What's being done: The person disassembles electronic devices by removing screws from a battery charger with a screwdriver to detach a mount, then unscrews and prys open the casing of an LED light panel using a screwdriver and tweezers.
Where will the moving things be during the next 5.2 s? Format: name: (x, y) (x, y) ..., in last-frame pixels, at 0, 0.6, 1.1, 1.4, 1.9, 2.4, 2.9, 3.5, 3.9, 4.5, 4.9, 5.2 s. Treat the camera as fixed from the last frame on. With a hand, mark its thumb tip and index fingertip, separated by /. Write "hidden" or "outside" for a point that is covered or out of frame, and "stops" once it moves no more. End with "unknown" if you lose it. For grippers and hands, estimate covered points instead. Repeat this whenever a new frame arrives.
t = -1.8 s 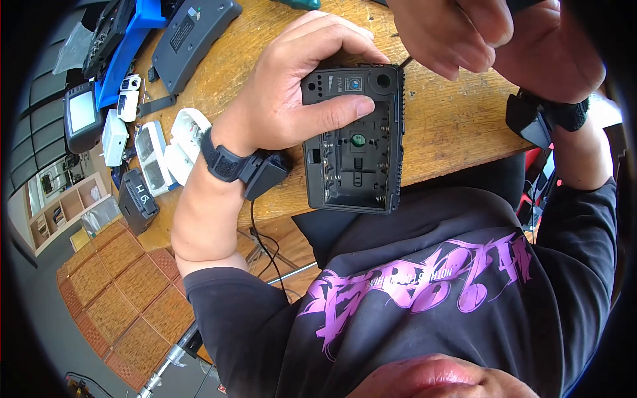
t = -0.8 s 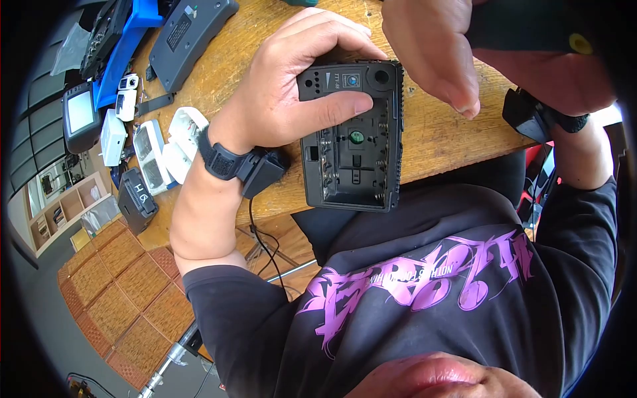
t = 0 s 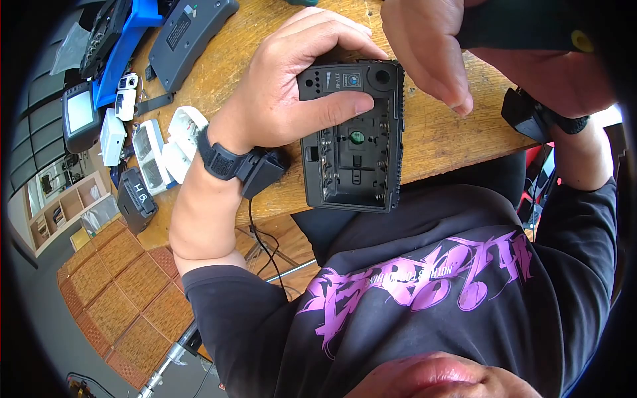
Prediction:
green and yellow screwdriver: (503, 24) (488, 28) (480, 25) hidden hidden hidden hidden hidden hidden hidden hidden hidden
left hand: (373, 100)/(393, 46) (371, 102)/(395, 52) (359, 100)/(389, 57) (363, 102)/(395, 60) (365, 102)/(387, 57) (363, 106)/(389, 57) (362, 104)/(383, 50) (368, 102)/(389, 52) (366, 102)/(387, 50) stops

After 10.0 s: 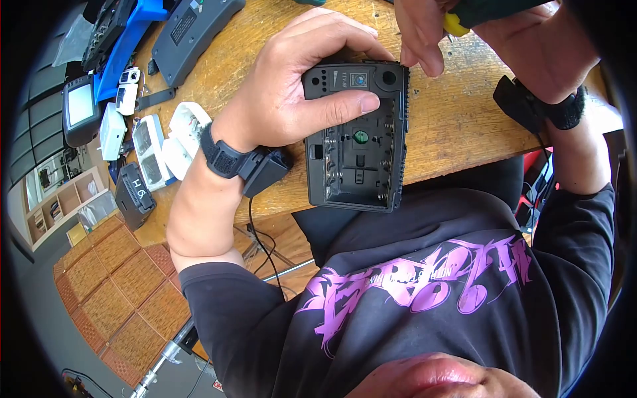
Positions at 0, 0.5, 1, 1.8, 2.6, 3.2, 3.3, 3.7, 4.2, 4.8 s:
black LED light panel: (355, 136) (355, 136) (354, 136) (356, 136) (355, 136) (355, 136) (355, 137) (355, 136) (363, 120) (368, 63)
green and yellow screwdriver: hidden (475, 13) (475, 17) (470, 28) (475, 7) outside outside outside outside outside
left hand: (371, 101)/(389, 52) (372, 102)/(393, 52) (376, 103)/(395, 53) (375, 100)/(392, 48) (376, 102)/(403, 59) (370, 103)/(379, 64) (369, 102)/(377, 66) (369, 99)/(377, 62) (373, 82)/(378, 41) (321, 22)/outside

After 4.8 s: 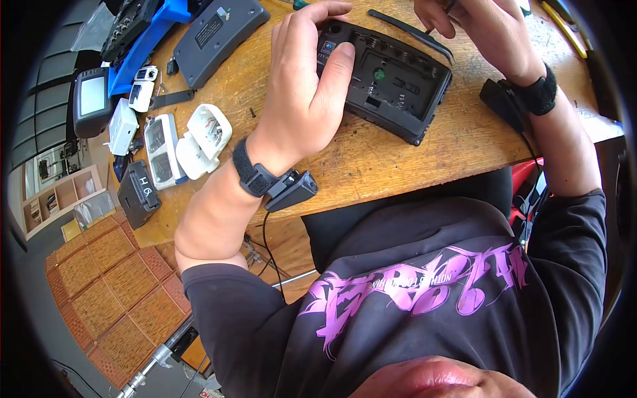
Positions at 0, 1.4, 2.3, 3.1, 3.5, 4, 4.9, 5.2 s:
green and yellow screwdriver: (448, 8) (432, 30) (444, 13) (443, 17) (431, 35) (440, 22) hidden hidden
left hand: (347, 44)/(344, 9) (336, 48)/(356, 20) (337, 48)/(364, 41) (342, 51)/(371, 49) (339, 52)/(366, 49) (340, 51)/(364, 49) (350, 50)/(368, 52) (358, 52)/(372, 54)
right hand: outside outside outside outside outside/(418, 0) outside/(419, 9) (408, 14)/(427, 38) (415, 11)/(429, 40)

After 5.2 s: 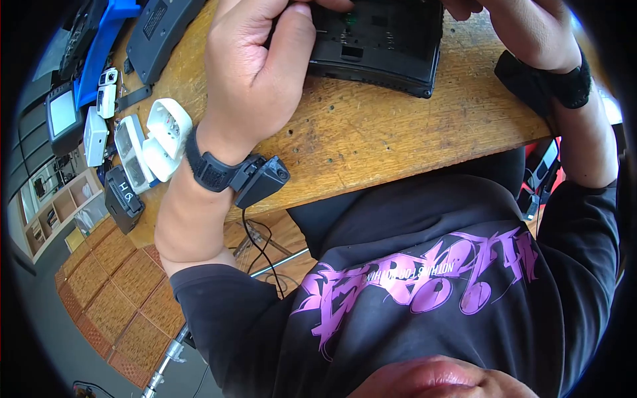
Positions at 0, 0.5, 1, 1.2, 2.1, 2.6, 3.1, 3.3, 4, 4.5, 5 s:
black LED light panel: (370, 38) (372, 48) (373, 61) (373, 63) (375, 72) (376, 76) (408, 93) (417, 97) hidden hidden (411, 90)
left hand: (317, 1)/(341, 3) (313, 6)/(332, 4) (327, 13)/(345, 6) (324, 14)/(344, 5) (322, 16)/(341, 7) (317, 14)/(342, 6) (308, 24)/(346, 18) (308, 25)/(347, 19) unknown

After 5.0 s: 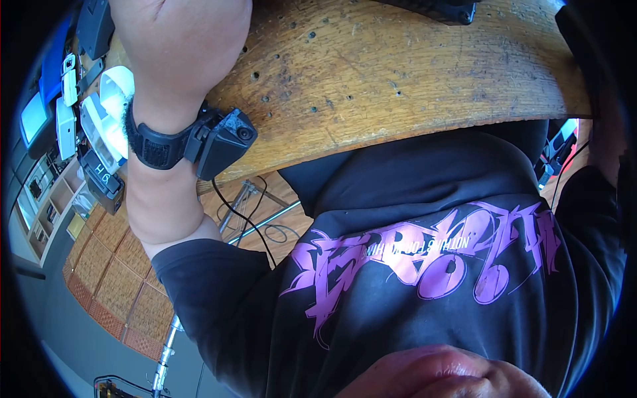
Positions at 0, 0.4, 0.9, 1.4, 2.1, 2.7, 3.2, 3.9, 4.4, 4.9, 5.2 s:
black LED light panel: (433, 7) outside outside outside outside outside outside outside hidden hidden hidden

